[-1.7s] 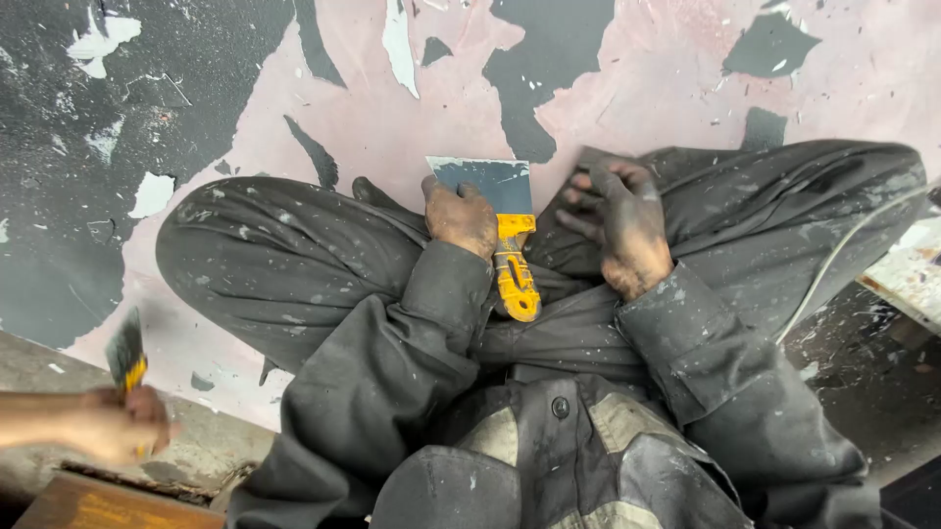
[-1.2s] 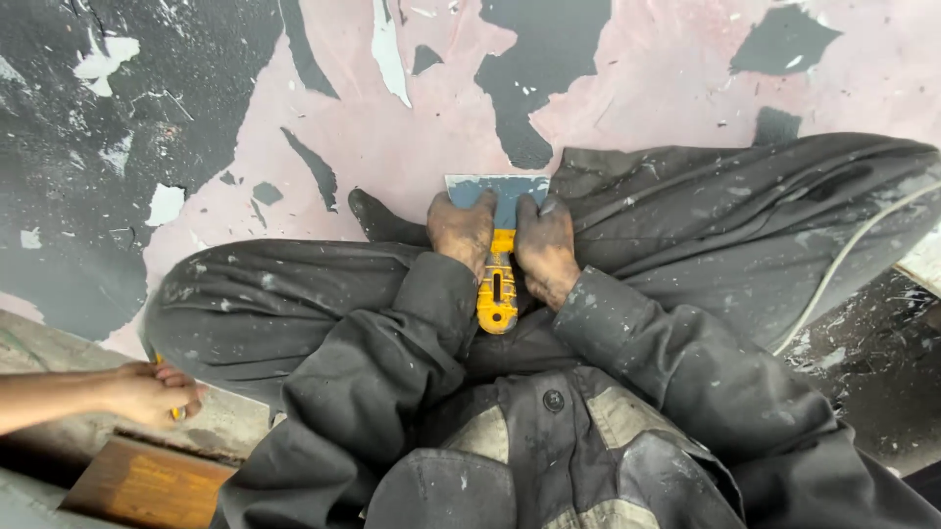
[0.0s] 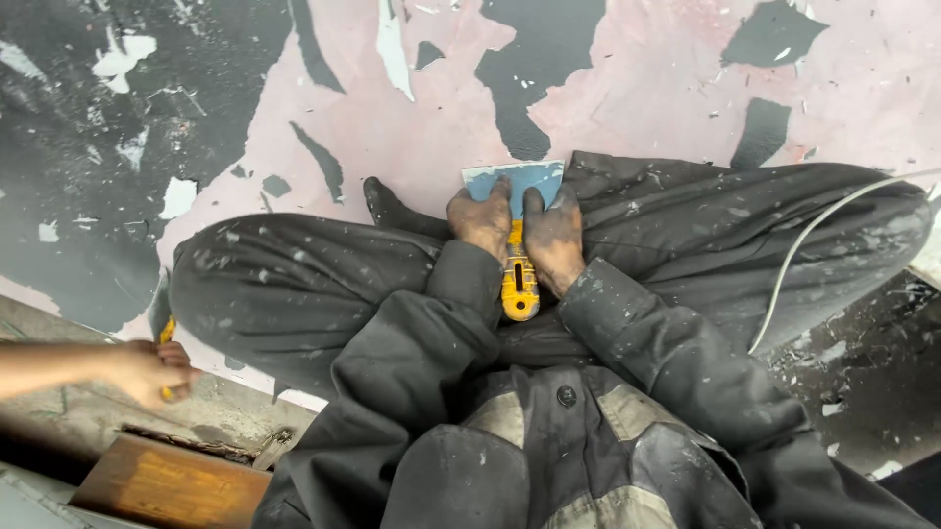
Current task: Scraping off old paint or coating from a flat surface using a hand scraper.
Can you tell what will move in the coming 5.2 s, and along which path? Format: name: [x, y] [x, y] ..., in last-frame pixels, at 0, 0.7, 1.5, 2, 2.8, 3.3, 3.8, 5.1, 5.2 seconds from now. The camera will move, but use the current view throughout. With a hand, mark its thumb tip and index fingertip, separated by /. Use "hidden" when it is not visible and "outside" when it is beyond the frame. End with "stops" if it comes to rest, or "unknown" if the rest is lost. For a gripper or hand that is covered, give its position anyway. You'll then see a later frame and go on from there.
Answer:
wide paint scraper with yellow handle: [516, 223] [545, 201] [604, 205] [601, 158] [603, 152] [614, 168] [572, 149] [614, 123] [619, 118]
left hand: [509, 177]/[500, 185] [524, 161]/[507, 173] [582, 163]/[553, 158] [567, 124]/[586, 130] [585, 103]/[580, 126] [596, 118]/[599, 135] [543, 92]/[553, 104] [569, 80]/[590, 88] [570, 80]/[591, 89]
right hand: [534, 192]/[542, 199] [553, 159]/[567, 166] [600, 187]/[629, 161] [601, 129]/[623, 105] [620, 122]/[634, 113] [627, 138]/[650, 124] [575, 113]/[598, 102] [620, 74]/[649, 38] [620, 78]/[648, 42]

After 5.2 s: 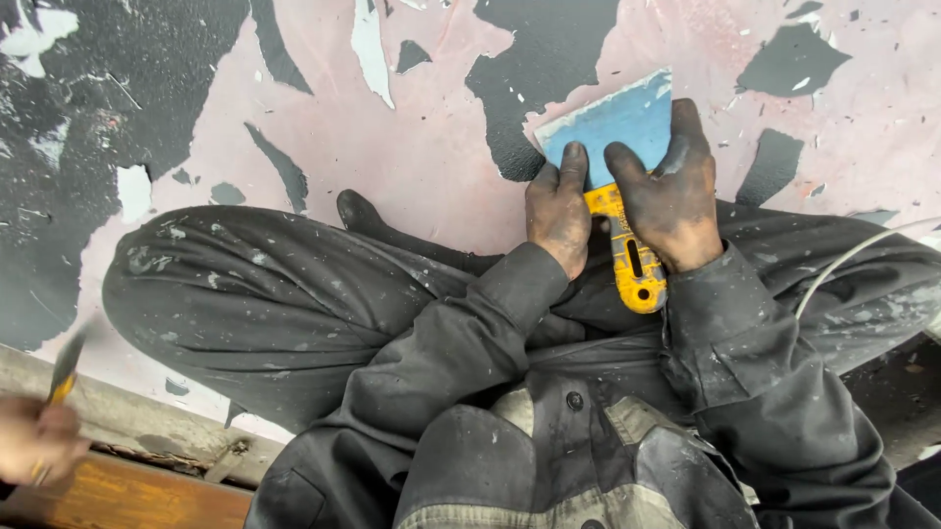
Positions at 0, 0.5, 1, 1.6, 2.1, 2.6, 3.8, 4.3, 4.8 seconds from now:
wide paint scraper with yellow handle: [612, 185] [590, 174] [609, 140] [380, 64] [416, 75] [455, 49] [425, 67] [434, 81] [467, 91]
left hand: [567, 147]/[586, 153] [554, 132]/[569, 145] [575, 141]/[530, 66] [403, 74]/[383, 55] [419, 86]/[392, 55] [462, 49]/[436, 27] [431, 59]/[405, 46] [446, 91]/[414, 66] [473, 103]/[441, 75]
right hand: [614, 152]/[640, 123] [591, 131]/[619, 98] [636, 107]/[648, 83] [628, 117]/[629, 109] [617, 96]/[621, 92] [636, 90]/[637, 91] unknown

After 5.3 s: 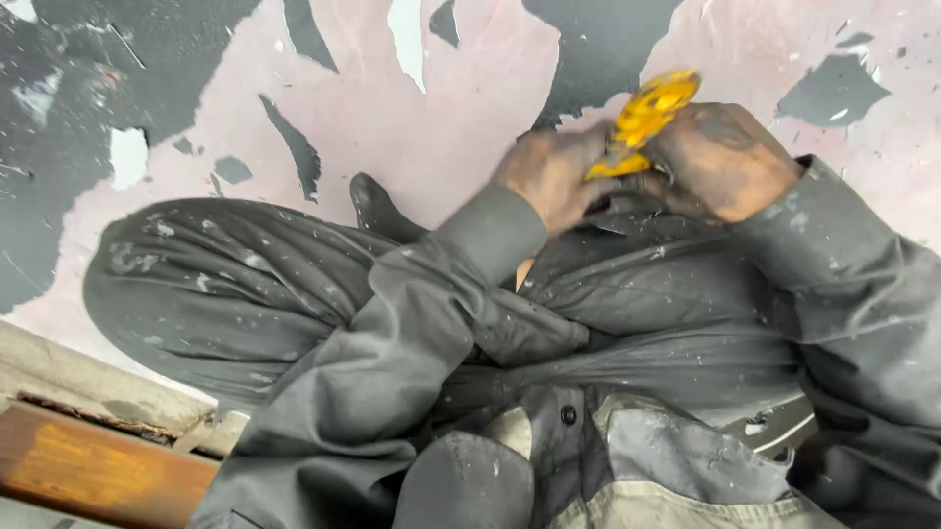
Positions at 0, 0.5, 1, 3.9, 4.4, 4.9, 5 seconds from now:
wide paint scraper with yellow handle: [625, 151] [439, 24] [514, 27] [590, 105] [527, 75] [489, 61] [490, 58]
left hand: [593, 164]/[606, 109] [467, 16]/outside [524, 44]/outside [596, 124]/[596, 71] [514, 58]/[484, 40] [507, 78]/[484, 47] [510, 79]/[485, 49]

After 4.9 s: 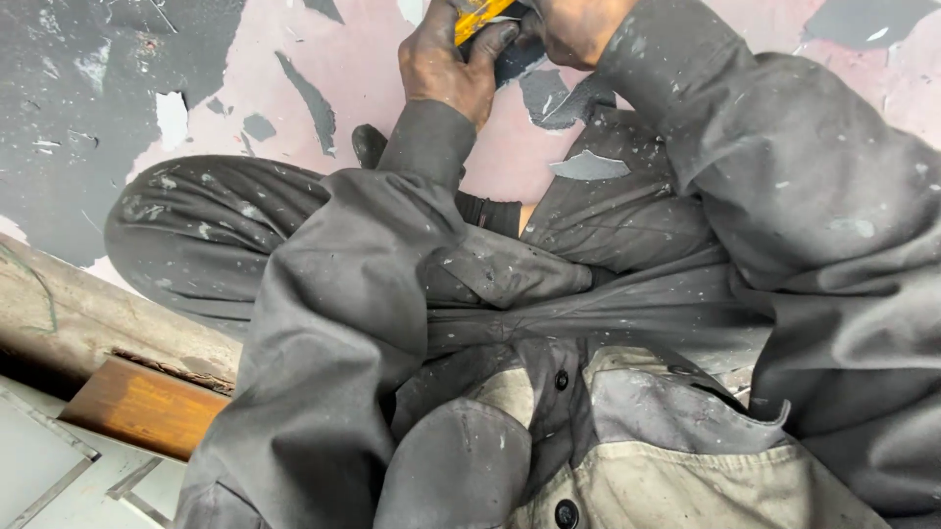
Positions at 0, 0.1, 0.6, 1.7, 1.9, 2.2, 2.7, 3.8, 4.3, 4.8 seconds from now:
wide paint scraper with yellow handle: [485, 21] [486, 17] [504, 12] [508, 32] [496, 28] [509, 9] [554, 8] [528, 43] [588, 19] [524, 47]
left hand: [498, 28]/outside [501, 29]/[474, 1] [510, 11]/outside [528, 44]/[501, 13] [522, 38]/[492, 10] [524, 22]/outside [535, 4]/outside [541, 48]/[520, 14] [582, 26]/[556, 7] [542, 62]/[516, 38]
right hand: [539, 20]/[538, 4] [539, 18]/outside [549, 25]/[550, 4] [551, 35]/outside [531, 39]/[522, 1] [551, 44]/[541, 1] [577, 32]/outside [582, 59]/[581, 34] [595, 44]/[609, 11] [519, 53]/[510, 21]

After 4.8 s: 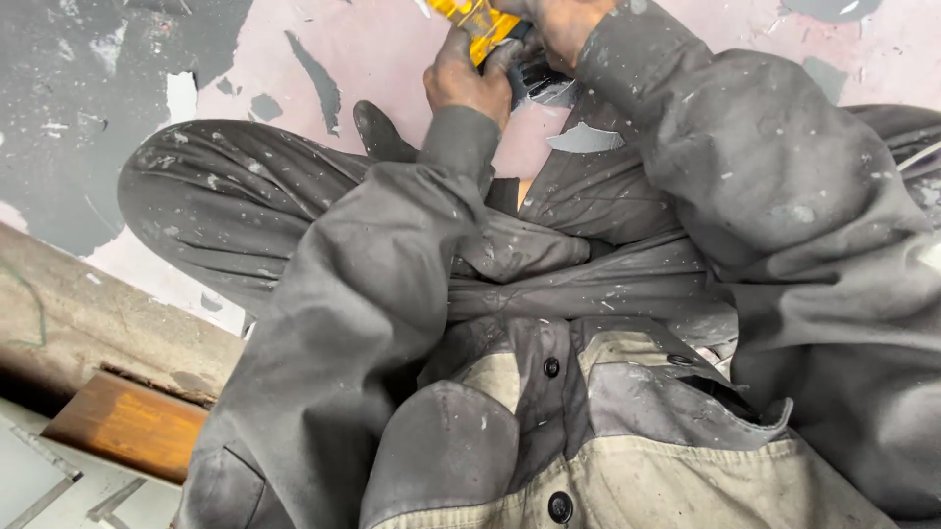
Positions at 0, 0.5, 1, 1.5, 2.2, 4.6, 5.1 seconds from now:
wide paint scraper with yellow handle: [494, 32] [451, 69] [505, 29] [522, 10] outside [497, 29] [497, 86]
left hand: [512, 47]/[486, 24] [483, 63]/[457, 55] [511, 31]/[486, 9] [523, 50]/[504, 13] [502, 132]/[520, 102] [493, 47]/[460, 20] [514, 109]/[480, 98]
right hand: [489, 38]/[480, 6] [443, 34]/[452, 36] [552, 47]/[555, 29] [565, 45]/[546, 20] outside [537, 30]/outside [528, 70]/[505, 51]

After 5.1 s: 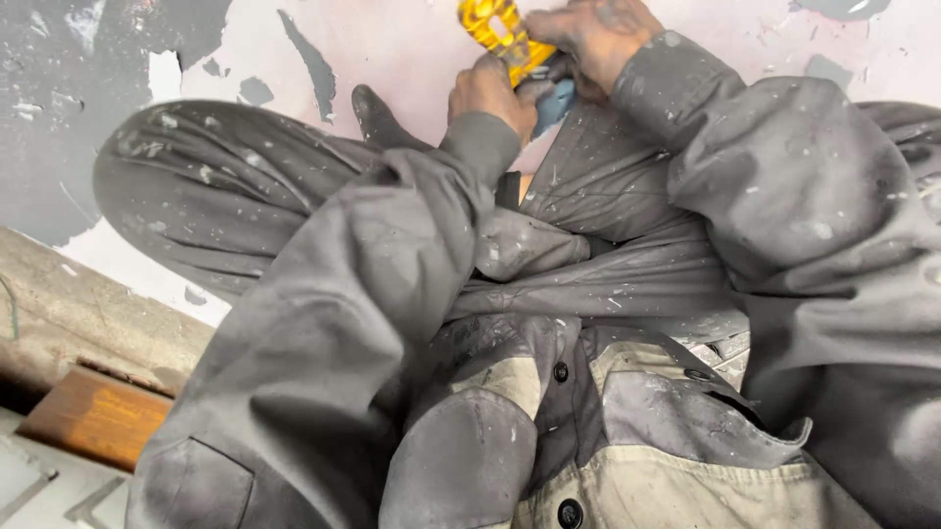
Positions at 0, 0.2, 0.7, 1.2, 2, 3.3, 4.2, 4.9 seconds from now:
wide paint scraper with yellow handle: [526, 62] [535, 72] [566, 23] [584, 18] [585, 18] outside [663, 55] [622, 106]
left hand: [540, 88]/[506, 73] [534, 104]/[511, 81] [550, 61]/[530, 10] [548, 32]/[552, 1] [550, 40]/[553, 0] outside [556, 63]/outside [604, 53]/[601, 67]
right hand: [559, 50]/[539, 26] [573, 74]/[540, 32] [595, 52]/outside [612, 48]/[612, 7] [614, 44]/[605, 7] outside [699, 37]/[682, 32] [641, 75]/[661, 69]

